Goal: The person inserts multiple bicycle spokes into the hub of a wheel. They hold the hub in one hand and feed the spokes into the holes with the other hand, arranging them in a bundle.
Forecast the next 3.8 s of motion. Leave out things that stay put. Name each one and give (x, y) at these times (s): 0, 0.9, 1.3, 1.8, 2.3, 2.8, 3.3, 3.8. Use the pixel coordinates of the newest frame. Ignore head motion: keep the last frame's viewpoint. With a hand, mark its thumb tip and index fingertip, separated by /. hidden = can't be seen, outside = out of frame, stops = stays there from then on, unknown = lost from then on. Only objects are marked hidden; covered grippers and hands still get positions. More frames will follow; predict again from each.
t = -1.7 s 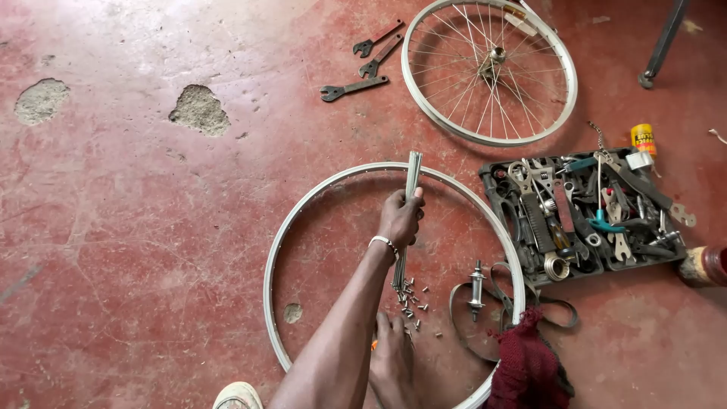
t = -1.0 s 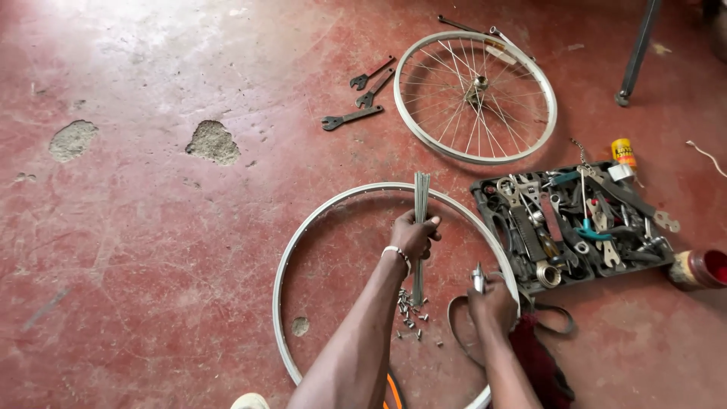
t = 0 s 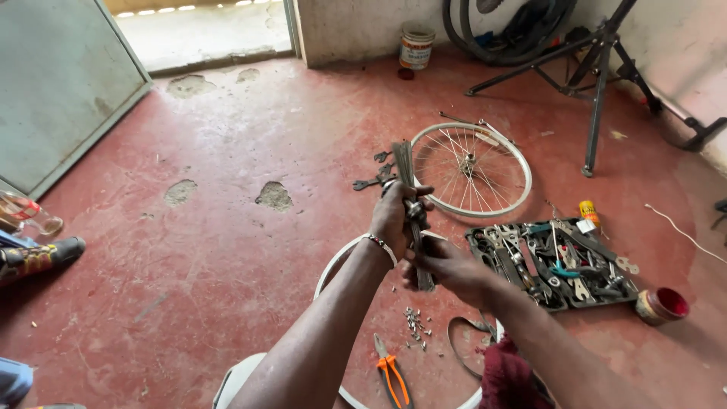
bundle of metal spokes: (413, 216) (432, 234) (429, 232) (416, 220) (418, 215) (449, 208) (417, 219) (421, 211)
silver wheel hub: (407, 204) (405, 216) (413, 218) (393, 205) (396, 198) (397, 185) stops
left hand: (411, 191)/(429, 189) (424, 202)/(427, 203) (428, 205)/(426, 202) (410, 191)/(409, 191) (418, 187)/(417, 191) (427, 173)/(421, 170) (426, 199)/(435, 180) (425, 188)/(432, 177)
right hand: (401, 252)/(401, 254) (444, 243)/(412, 219) (440, 223)/(416, 208) (431, 223)/(402, 194) (423, 205)/(408, 216) (450, 196)/(439, 216) (419, 212)/(407, 228) (418, 209)/(411, 219)

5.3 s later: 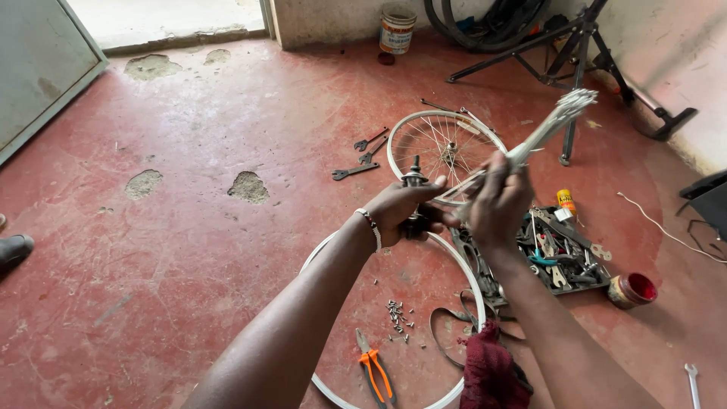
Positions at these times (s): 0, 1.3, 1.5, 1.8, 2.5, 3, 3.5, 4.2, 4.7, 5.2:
bundle of metal spokes: (517, 156) (493, 134) (510, 132) (508, 131) (536, 128) (534, 119) (529, 113) (465, 139) (487, 140) (494, 141)
silver wheel hub: (415, 201) (418, 183) (406, 178) (406, 177) (392, 177) (412, 179) (412, 179) (424, 161) (389, 158) (387, 166)
single metal spoke: hidden (484, 110) (494, 110) (492, 111) (474, 124) (487, 130) (484, 122) (448, 125) (391, 197) (398, 227)
single metal spoke: hidden hidden hidden hidden hidden hidden hidden hidden (469, 92) (510, 94)
left hand: (448, 178)/(441, 195) (446, 196)/(442, 183) (435, 181)/(433, 171) (433, 178)/(431, 171) (418, 179)/(410, 173) (432, 194)/(429, 172) (419, 192)/(426, 171) (432, 186)/(433, 156) (400, 170)/(400, 146) (396, 183)/(401, 160)
right hand: (498, 155)/(482, 171) (457, 136)/(465, 142) (468, 125)/(472, 134) (472, 127)/(471, 138) (498, 117)/(498, 119) (495, 105)/(484, 122) (490, 98)/(482, 116) (433, 139)/(446, 162) (467, 130)/(454, 151) (471, 124)/(456, 144)

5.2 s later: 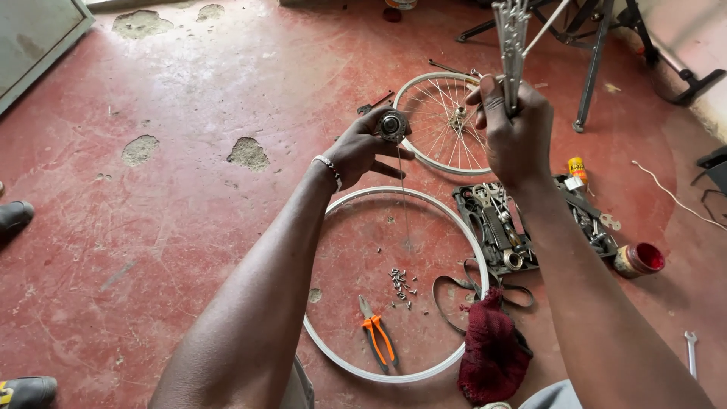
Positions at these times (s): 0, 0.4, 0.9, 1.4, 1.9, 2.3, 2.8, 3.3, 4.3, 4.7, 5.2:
bundle of metal spokes: (511, 97) (487, 99) (469, 106) (440, 120) (467, 113) (432, 171) (423, 186) (453, 170) (475, 166) (448, 177) (474, 181)
silver wheel hub: (392, 127) (400, 139) (406, 148) (407, 151) (402, 146) (398, 144) (402, 149) (406, 146) (410, 152) (390, 136) (352, 125)
single metal spoke: (403, 193) (394, 201) (368, 217) (363, 225) (358, 233) (352, 231) (389, 211) (413, 219) (358, 232) (388, 226) (382, 218)
single metal spoke: (534, 41) (487, 68) (475, 75) (457, 80) (401, 197) (389, 208) hidden hidden (363, 238) (402, 226) (393, 208)
left hand: (401, 146)/(407, 121) (402, 156)/(414, 141) (401, 162)/(418, 143) (403, 164)/(419, 151) (400, 159)/(424, 149) (397, 155)/(412, 135) (396, 158)/(408, 142) (403, 148)/(411, 133) (406, 151)/(404, 146) (412, 137)/(394, 142) (369, 115)/(347, 122)
right hand: (487, 78)/(469, 101) (463, 100)/(449, 99) (442, 95)/(438, 120) (423, 123)/(431, 149) (453, 107)/(444, 112) (408, 164)/(405, 159) (393, 177)/(395, 180) (415, 169)/(427, 158) (463, 138)/(463, 149) (430, 156)/(438, 167) (459, 152)/(458, 172)

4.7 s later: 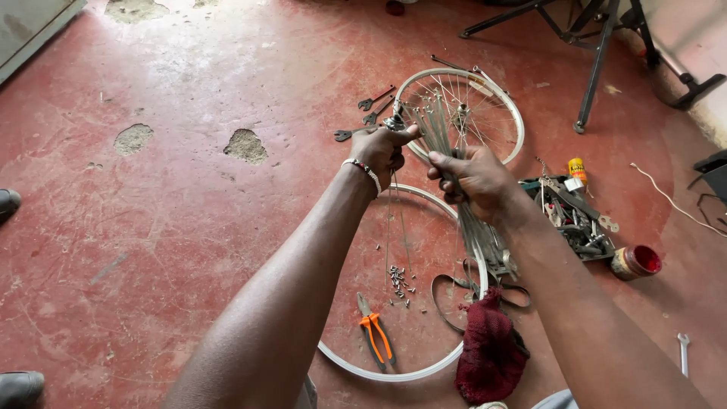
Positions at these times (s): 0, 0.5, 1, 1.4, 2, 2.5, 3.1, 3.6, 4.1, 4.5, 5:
bundle of metal spokes: (452, 174) (476, 178) (474, 160) (490, 129) (506, 98) (506, 99) (502, 99) (500, 100) (501, 100) (478, 106) (491, 102)
silver wheel hub: (394, 130) (355, 117) (384, 117) (396, 124) (418, 141) (419, 144) (420, 144) (418, 139) (419, 138) stops
single metal spoke: (389, 222) (382, 212) (377, 214) (361, 220) (364, 235) (358, 236) hidden hidden (362, 234) stops
single metal spoke: (403, 222) (394, 203) (391, 215) (374, 221) hidden hidden hidden hidden hidden hidden hidden
left hand: (417, 131)/(398, 136) (374, 107)/(351, 113) (409, 114)/(386, 119) (388, 106)/(380, 118) (411, 134)/(414, 140) (413, 137)/(417, 141) (412, 139)/(421, 140) (406, 135)/(415, 138) (407, 132)/(414, 136) (412, 133)/(418, 140) (415, 130)/(422, 136)
right hand: (434, 152)/(442, 163) (463, 148)/(460, 169) (444, 144)/(440, 152) (457, 117)/(464, 126) (473, 90)/(472, 94) (470, 89)/(472, 95) (466, 91)/(472, 98) (467, 93)/(467, 91) (466, 91)/(468, 94) (448, 110)/(456, 118) (472, 103)/(470, 89)

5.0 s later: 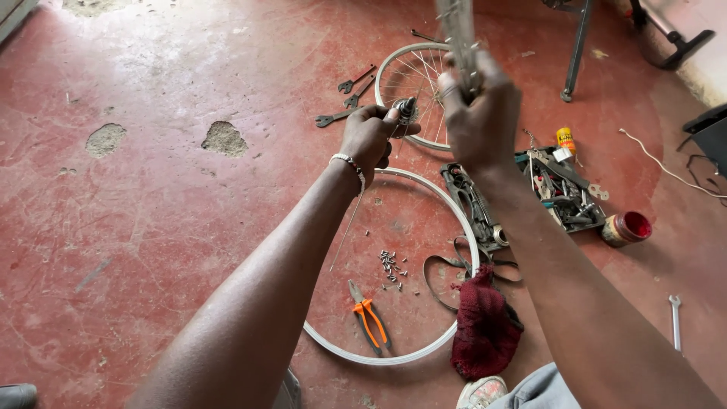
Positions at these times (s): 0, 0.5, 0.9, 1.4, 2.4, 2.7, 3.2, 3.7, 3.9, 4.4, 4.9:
bundle of metal spokes: (467, 74) (492, 79) (524, 79) (503, 86) (502, 79) (463, 87) (459, 87) (442, 93) (438, 102) (456, 95) (454, 91)
silver wheel hub: (401, 114) (407, 120) (412, 119) (398, 119) (402, 126) (409, 126) (414, 135) (402, 118) (403, 120) (410, 123) (422, 135)
single metal spoke: (450, 57) (454, 63) (479, 77) (465, 76) (454, 82) (422, 117) (401, 174) (391, 174) (383, 178) (378, 192) (381, 197)
left hand: (393, 110)/(401, 116) (398, 113)/(405, 118) (399, 109)/(407, 116) (387, 112)/(395, 117) (398, 129)/(395, 133) (402, 133)/(402, 128) (411, 147)/(406, 137) (397, 126)/(395, 121) (397, 127)/(395, 124) (405, 135)/(399, 124) (417, 149)/(412, 135)
right hand: (448, 77)/(445, 61) (465, 58)/(454, 81) (527, 28)/outside (507, 39)/(481, 54) (473, 65)/(472, 66) (433, 96)/(437, 98) (434, 97)/(442, 101) (419, 109)/(419, 105) (423, 115)/(426, 118) (428, 105)/(425, 101) (436, 110)/(433, 114)

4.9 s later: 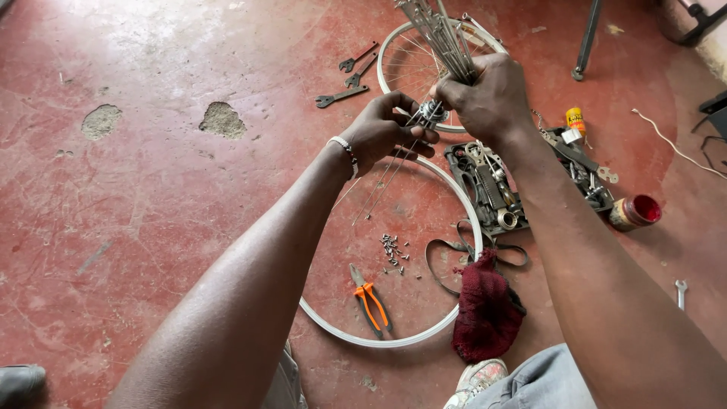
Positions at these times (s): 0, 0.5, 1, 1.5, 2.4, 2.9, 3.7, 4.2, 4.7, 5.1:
bundle of metal spokes: (462, 68) (476, 67) (456, 66) (465, 62) (437, 127) (459, 114) (517, 44) (522, 41) (478, 52) (509, 49)
silver wheel hub: (427, 116) (431, 118) (425, 108) (429, 97) (363, 79) (369, 72) (400, 97) (400, 101) (416, 105) (414, 93)
single metal spoke: (385, 182) (373, 173) (396, 180) (373, 176) (374, 191) (368, 189) hidden hidden hidden hidden
single metal spoke: hidden hidden hidden hidden hidden hidden (457, 53) (454, 58) (445, 69) (388, 162)
left hand: (422, 131)/(417, 117) (410, 137)/(424, 134) (423, 133)/(424, 129) (423, 119)/(431, 111) (389, 79)/(385, 83) (391, 80)/(387, 72) (397, 101)/(408, 112) (399, 100)/(409, 115) (412, 101)/(419, 122) (409, 85)/(416, 109)
right hand: (443, 88)/(440, 93) (449, 86)/(449, 93) (434, 83)/(440, 90) (442, 75)/(441, 78) (417, 100)/(414, 109) (416, 92)/(432, 107) (477, 13)/(475, 35) (484, 8)/(480, 26) (444, 50)/(451, 68) (472, 21)/(468, 47)

